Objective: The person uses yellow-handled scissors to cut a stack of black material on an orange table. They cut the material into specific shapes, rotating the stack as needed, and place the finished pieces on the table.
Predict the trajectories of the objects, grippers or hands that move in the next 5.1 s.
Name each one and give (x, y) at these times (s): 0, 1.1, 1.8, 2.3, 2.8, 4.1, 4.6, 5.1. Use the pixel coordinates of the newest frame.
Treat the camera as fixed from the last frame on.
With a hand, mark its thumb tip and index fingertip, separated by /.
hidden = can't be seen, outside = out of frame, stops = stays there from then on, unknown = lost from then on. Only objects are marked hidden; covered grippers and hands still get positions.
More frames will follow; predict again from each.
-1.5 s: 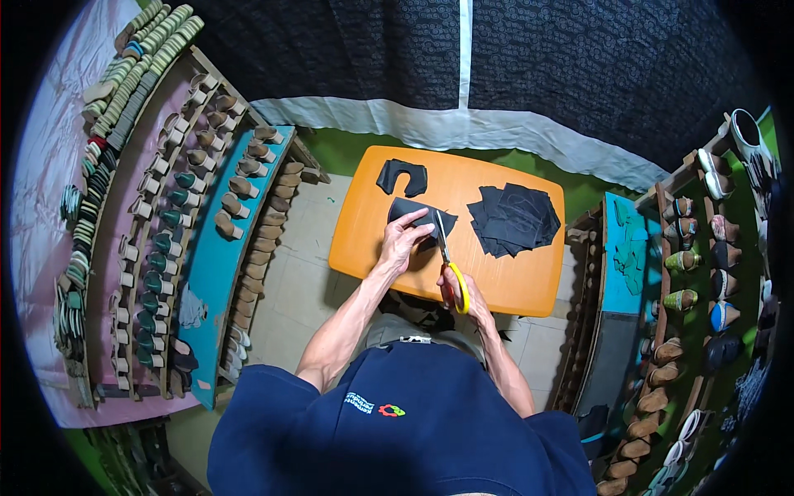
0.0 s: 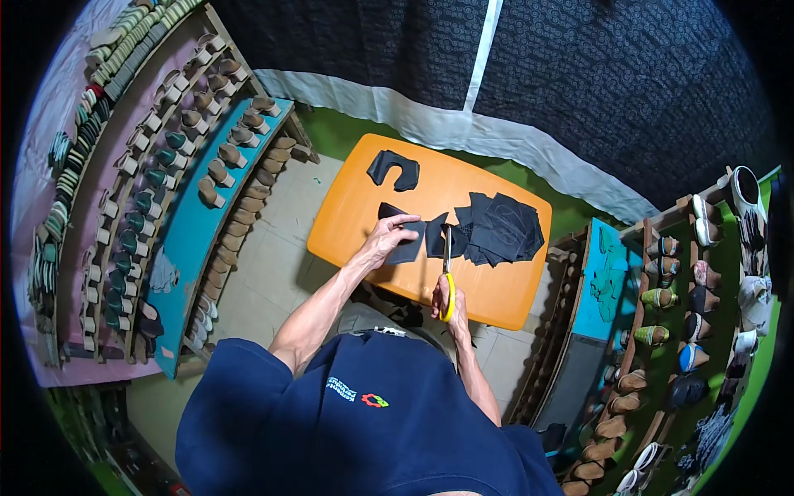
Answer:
yellow-handled scissors: (447, 275) (427, 288) (428, 282) (430, 283) (430, 277) stops
black fabric piece: (402, 234) (396, 222) (405, 225) (407, 226) (410, 231) (411, 241) (417, 240) (417, 249)
left hand: (416, 239)/(418, 218) (407, 238)/(410, 209) (417, 241)/(422, 208) (417, 232)/(420, 206) (419, 244)/(422, 213) (421, 243)/(422, 220) (424, 243)/(426, 218) (424, 255)/(426, 228)
right hand: (442, 276)/(436, 295) (419, 294)/(420, 308) (417, 290)/(422, 302) (417, 292)/(423, 303) (418, 283)/(422, 294) (417, 280)/(424, 291) stops

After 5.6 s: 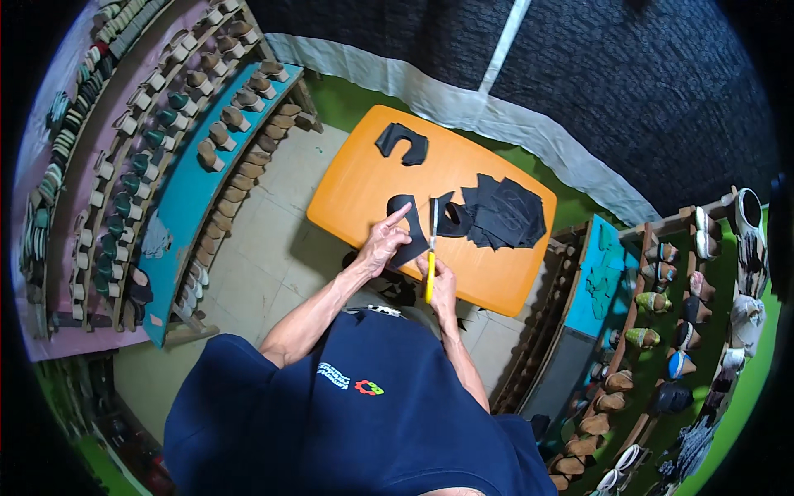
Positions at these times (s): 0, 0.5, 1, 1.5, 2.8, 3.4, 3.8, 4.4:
yellow-handled scissors: (432, 253) (425, 274) (430, 255) (435, 255) (447, 248) stops
black fabric piece: (408, 229) (386, 201) (416, 204) (424, 210) (439, 201) (437, 203) stops
left hand: (409, 240)/(408, 207) (388, 199)/(385, 182) (422, 216)/(423, 193) (430, 218)/(430, 191) (446, 208)/(448, 179) (444, 209)/(446, 180) (444, 209)/(444, 179) (439, 218)/(441, 189)
right hand: (416, 259)/(422, 273) (413, 282)/(419, 293) (420, 260)/(417, 272) (423, 259)/(424, 272) (434, 251)/(432, 264) (435, 250)/(436, 264) (431, 250)/(433, 264) (430, 244)/(432, 257)

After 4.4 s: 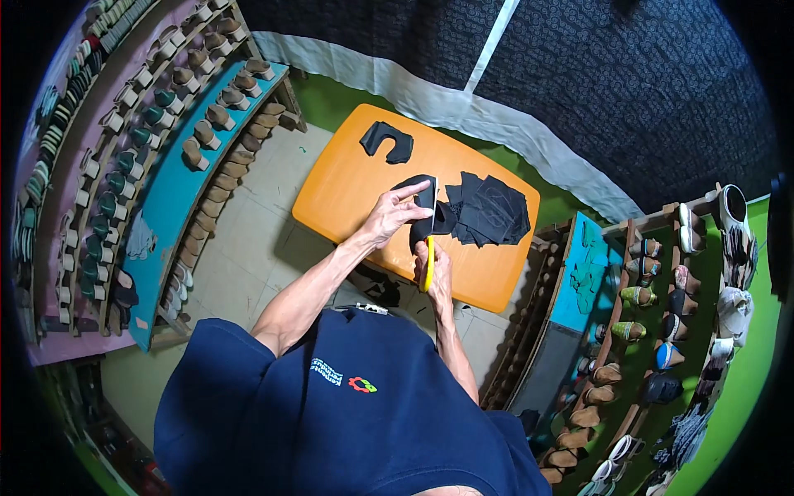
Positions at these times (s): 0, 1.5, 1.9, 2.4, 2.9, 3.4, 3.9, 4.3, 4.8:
yellow-handled scissors: (431, 239) (428, 303) (446, 309) (455, 268) (455, 236) (414, 266) (409, 247) stops
black fabric piece: (422, 205) (348, 186) stops
black fabric piece: (444, 217) (444, 217) (435, 207) (421, 246) (428, 241) (411, 185) (401, 195) (391, 200) (395, 194)
left hand: (426, 214)/(427, 185) (389, 214)/(388, 205) (422, 236)/(430, 236) (423, 250)/(424, 235) (409, 240)/(419, 229) (414, 194)/(402, 170) (407, 203)/(392, 178) stops
right hand: (417, 240)/(418, 253) (415, 307)/(421, 324) (433, 309)/(431, 327) (432, 271)/(436, 278) (425, 246)/(436, 245) (405, 269)/(405, 277) (398, 250)/(396, 260) (393, 250)/(394, 262) (399, 250)/(399, 266)

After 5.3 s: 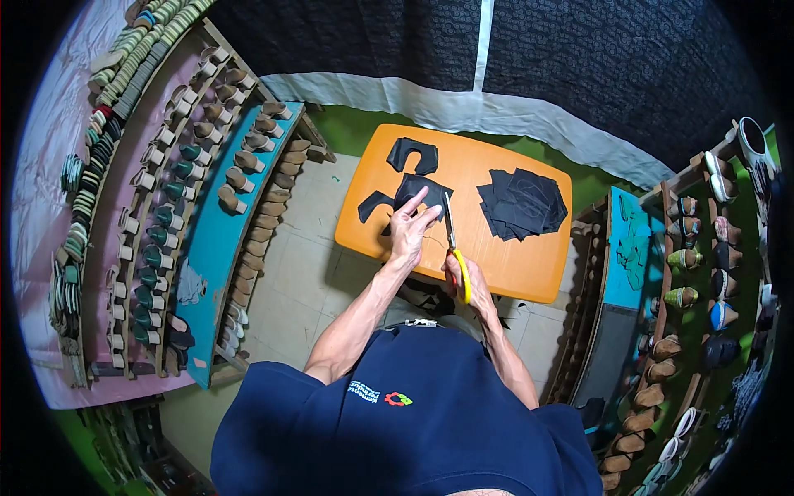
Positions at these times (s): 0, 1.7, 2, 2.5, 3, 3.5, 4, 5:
black fabric piece: (423, 195) (430, 204) (443, 207) (428, 206) (429, 211) (431, 207) (433, 211) (437, 205)
left hand: (439, 211)/(427, 189) (443, 209)/(436, 188) (453, 209)/(450, 192) (444, 216)/(445, 193) (445, 222)/(445, 194) (444, 220)/(445, 192) (447, 225)/(446, 194) (455, 217)/(454, 184)
right hand: (445, 256)/(447, 271) (452, 261)/(455, 275) (457, 255)/(459, 268) (448, 272)/(453, 282) (444, 271)/(455, 283) (444, 272)/(455, 283) (446, 266)/(453, 278) (454, 262)/(459, 275)

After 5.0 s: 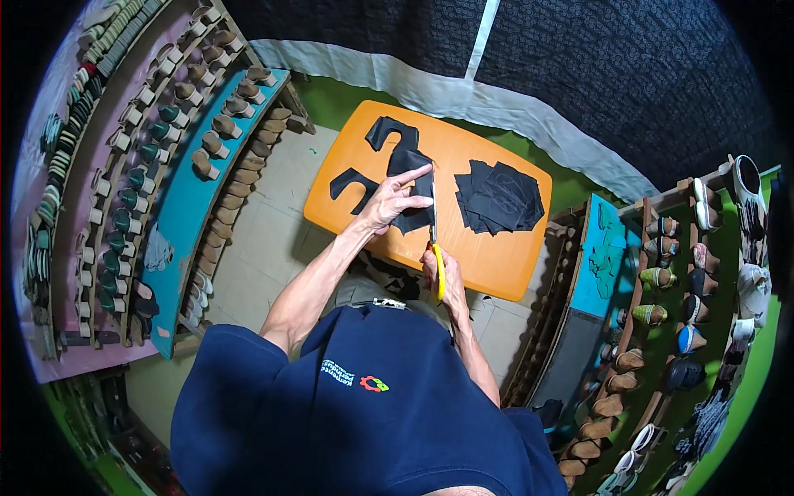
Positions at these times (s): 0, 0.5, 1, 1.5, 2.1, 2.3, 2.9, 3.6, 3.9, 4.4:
black fabric piece: (411, 190) (411, 196) (410, 197) (412, 204) (412, 206) (413, 205) (407, 194) (404, 191) stops
left hand: (428, 204)/(431, 170) (428, 208)/(430, 171) (423, 198)/(424, 168) (428, 209)/(424, 174) (429, 213)/(425, 176) (430, 213)/(427, 176) (417, 188)/(420, 171) (418, 203)/(425, 171) (419, 204)/(425, 172) (417, 191)/(418, 163)

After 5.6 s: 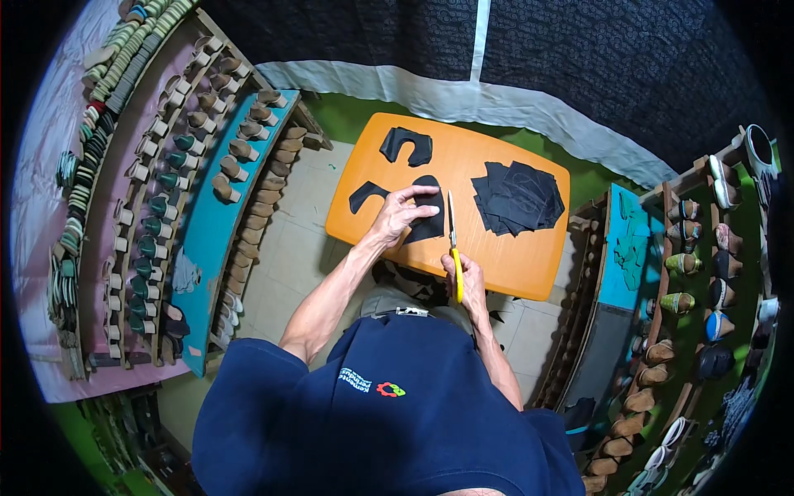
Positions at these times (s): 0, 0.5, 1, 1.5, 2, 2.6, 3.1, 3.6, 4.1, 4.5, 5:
yellow-handled scissors: (454, 249) (449, 260) (446, 258) (451, 257) (451, 253) (457, 255) (473, 240) (473, 231) (452, 250) stops
black fabric piece: (426, 211) (417, 213) (421, 220) (425, 218) (428, 225) (421, 227) (427, 230) (425, 232) (435, 210) stops
left hand: (433, 214)/(436, 192) (421, 217)/(427, 208) (420, 228)/(429, 220) (426, 228)/(435, 216) (430, 230)/(438, 212) (426, 231)/(437, 212) (431, 227)/(438, 206) (432, 224)/(435, 199) (441, 210)/(441, 185) stops
right hand: (443, 256)/(447, 271) (444, 267)/(440, 279) (442, 264)/(441, 279) (443, 261)/(445, 279) (445, 257)/(443, 275) (448, 260)/(456, 279) (442, 254)/(457, 249) (445, 242)/(453, 241) (443, 254)/(441, 268) (445, 255)/(447, 269) (443, 257)/(448, 269)

